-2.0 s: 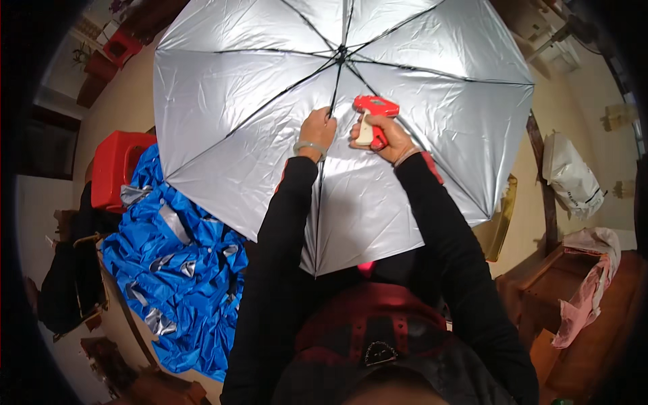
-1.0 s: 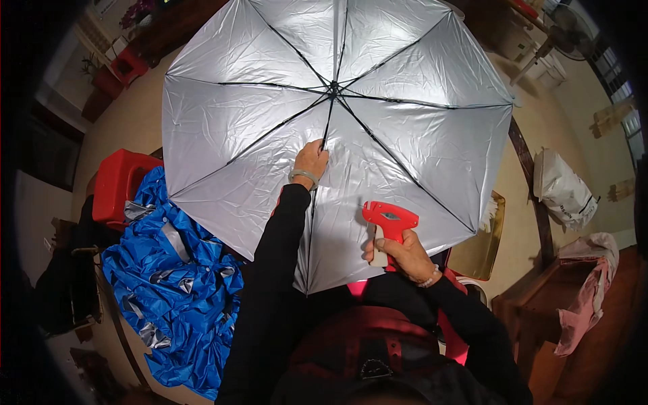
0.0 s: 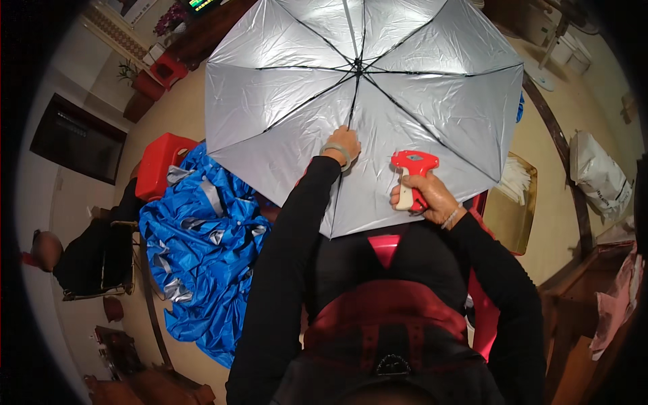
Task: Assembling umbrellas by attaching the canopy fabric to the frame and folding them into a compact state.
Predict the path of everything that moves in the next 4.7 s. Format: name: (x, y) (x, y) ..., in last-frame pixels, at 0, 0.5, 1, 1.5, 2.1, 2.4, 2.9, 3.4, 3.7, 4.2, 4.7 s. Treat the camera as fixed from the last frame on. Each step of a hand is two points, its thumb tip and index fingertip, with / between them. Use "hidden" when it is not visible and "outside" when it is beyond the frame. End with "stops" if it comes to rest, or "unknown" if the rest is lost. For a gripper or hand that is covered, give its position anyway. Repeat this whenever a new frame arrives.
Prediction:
blue and silver folding umbrella: (357, 86) (358, 89) (358, 88) (356, 92) (374, 116) (370, 117) (372, 112) (375, 107) (366, 102) (356, 119) (358, 112)
red and white tagging gun: (413, 173) (419, 177) (387, 197) (491, 171) (534, 210) (508, 217) (504, 214) (503, 215) (503, 212) (483, 281) (483, 281)
left hand: (356, 145)/(351, 135) (365, 208)/(362, 201) (357, 232)/(361, 221) (353, 224)/(359, 214) (339, 218)/(349, 207) (337, 220)/(347, 208) unknown
right hand: (407, 179)/(401, 174) (409, 172)/(404, 171) (392, 200)/(389, 202) (473, 141)/(464, 136) (524, 191)/(520, 189) (502, 208)/(504, 203) (496, 207)/(498, 207) (499, 213)/(506, 210) (505, 207)/(512, 208) (537, 140)/(537, 133) (381, 47)/(388, 27)

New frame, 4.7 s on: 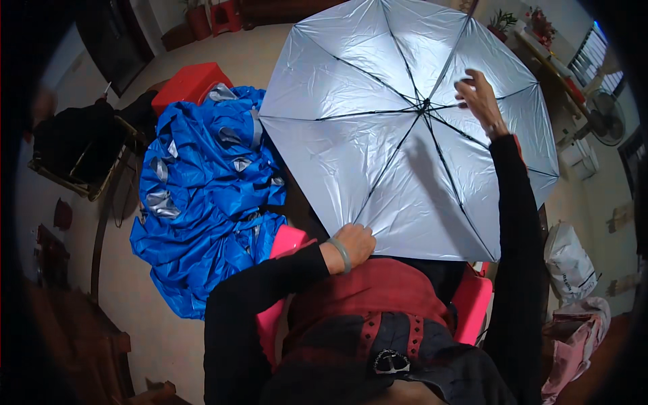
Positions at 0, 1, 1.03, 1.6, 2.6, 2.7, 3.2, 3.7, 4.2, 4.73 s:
blue and silver folding umbrella: (413, 122) (442, 96) (447, 89) (516, 36) (571, 81) (571, 80) (552, 76) (548, 82) (553, 85) (568, 99)
left hand: (367, 250)/(361, 245) (379, 246)/(377, 240) (381, 247)/(381, 240) (427, 225)/(440, 222) (404, 223)/(413, 214) (403, 224)/(412, 215) (403, 237)/(415, 239) (401, 243)/(413, 246) (398, 237)/(411, 244) (395, 233)/(410, 243)
right hand: (457, 84)/(463, 74) (483, 56)/(475, 52) (489, 55)/(481, 49) (506, 92)/(502, 77) (559, 54)/(545, 51) (560, 54)/(545, 49) (547, 58)/(531, 52) (545, 58)/(531, 52) (552, 64)/(543, 59) (566, 71)/(559, 68)

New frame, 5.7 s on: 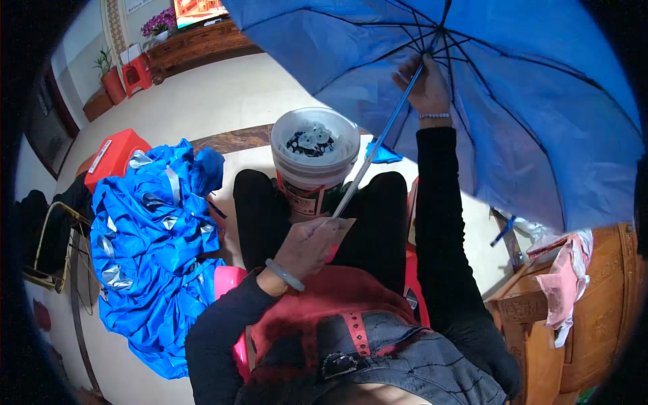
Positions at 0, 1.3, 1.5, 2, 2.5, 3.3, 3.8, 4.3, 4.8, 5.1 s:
blue and silver folding umbrella: (446, 71) (324, 76) (337, 89) (324, 114) (299, 135) (292, 134) (322, 128) (310, 144) (330, 149) (326, 149)
left hand: (334, 218)/(344, 218) (323, 189)/(337, 194) (329, 200)/(341, 202) (249, 132)/(212, 114) (266, 184)/(263, 164) (284, 181)/(285, 173) (278, 176)/(286, 165) (316, 169)/(321, 156) (326, 168)/(337, 164) (280, 120)/(274, 114)
right hand: (425, 56)/(413, 60) (335, 117)/(323, 126) (343, 129)/(330, 137) (327, 165)/(323, 172) (298, 194)/(298, 203) (289, 207)/(296, 216) (250, 154)/(251, 126) (331, 100)/(308, 106) (330, 113)/(313, 108) (321, 122)/(312, 114)

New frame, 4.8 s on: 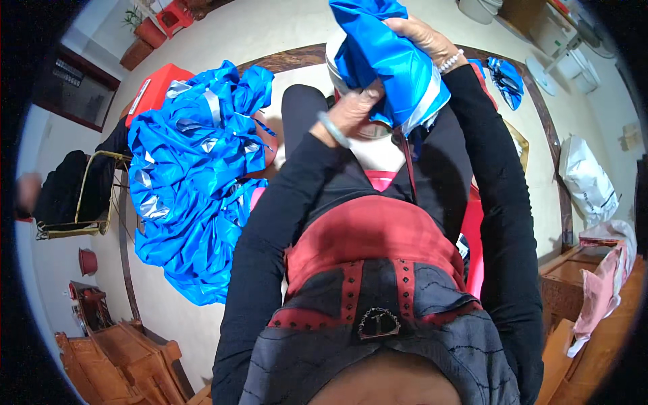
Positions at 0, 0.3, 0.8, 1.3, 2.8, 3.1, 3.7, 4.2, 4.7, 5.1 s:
blue and silver folding umbrella: (390, 63) (386, 63) (353, 92) (345, 90) (315, 81) (268, 78) (325, 71) (332, 79) (345, 96) (368, 111)
left hand: (385, 82)/(399, 81) (328, 28)/(321, 24) (350, 65)/(355, 64) (363, 94)/(364, 85) (329, 81)/(333, 76) (268, 66)/(270, 63) (306, 75)/(310, 72) (331, 90)/(343, 91) (348, 98)/(356, 94) (380, 128)/(383, 123)
right hand: (388, 21)/(368, 17) (378, 32)/(368, 25) (354, 86)/(356, 68) (356, 110)/(372, 85) (350, 98)/(354, 94) (336, 131)/(337, 124) (308, 140)/(302, 112) (344, 113)/(341, 100) (387, 76)/(380, 71) (376, 87)/(360, 88)

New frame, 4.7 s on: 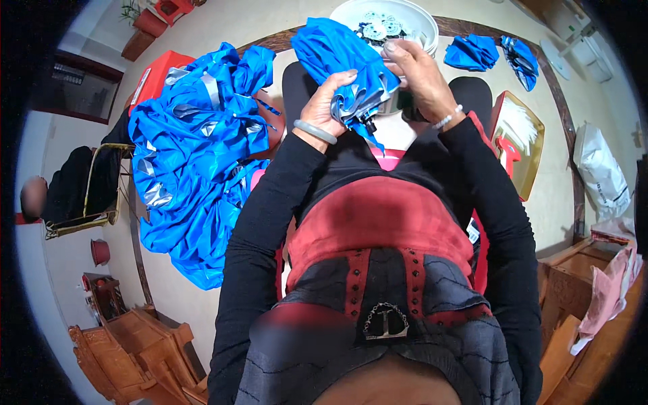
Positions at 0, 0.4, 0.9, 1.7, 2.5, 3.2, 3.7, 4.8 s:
blue and silver folding umbrella: (346, 71) (372, 86) (308, 65) (292, 60) (346, 46) (392, 75) (382, 100) (336, 61)
left hand: (350, 74)/(358, 69) (385, 104)/(389, 99) (307, 53)/(323, 51) (292, 48)/(300, 44) (336, 62)/(334, 61) (377, 95)/(369, 81) (381, 111)/(386, 111) (324, 75)/(339, 71)
right hand: (391, 49)/(384, 44) (380, 61)/(364, 63) (348, 96)/(343, 109) (357, 118)/(368, 129) (513, 16)/(503, 16) (406, 39)/(408, 28) (395, 80)/(379, 81) (405, 45)/(383, 56)

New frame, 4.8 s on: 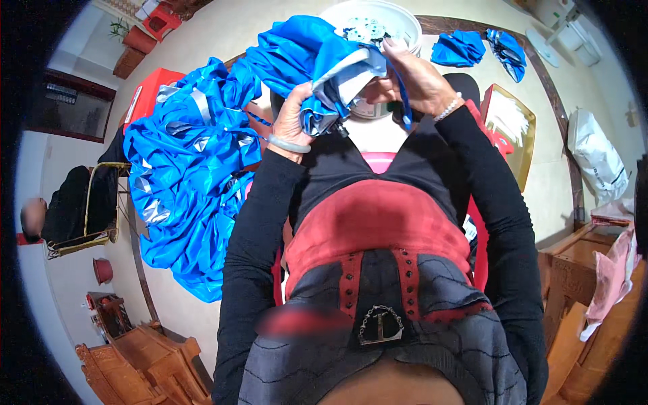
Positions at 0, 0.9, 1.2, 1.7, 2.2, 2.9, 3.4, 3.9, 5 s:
blue and silver folding umbrella: (319, 69) (311, 66) (316, 68) (354, 92) (399, 129) (328, 77) (322, 69) (374, 73) (371, 65)
left hand: (309, 84)/(323, 78) (305, 87)/(307, 88) (309, 90)/(309, 88) (342, 115)/(338, 107) (371, 130)/(365, 102) (305, 89)/(329, 77) (328, 86)/(313, 71) (368, 100)/(334, 63) (371, 104)/(347, 67)
right hand: (385, 46)/(365, 60) (471, 43)/(466, 49) (500, 38)/(481, 34) (338, 16)/(318, 9) (362, 47)/(366, 48) (364, 57)/(359, 60) (359, 66)/(357, 75) (372, 67)/(357, 64) (376, 70)/(369, 71)

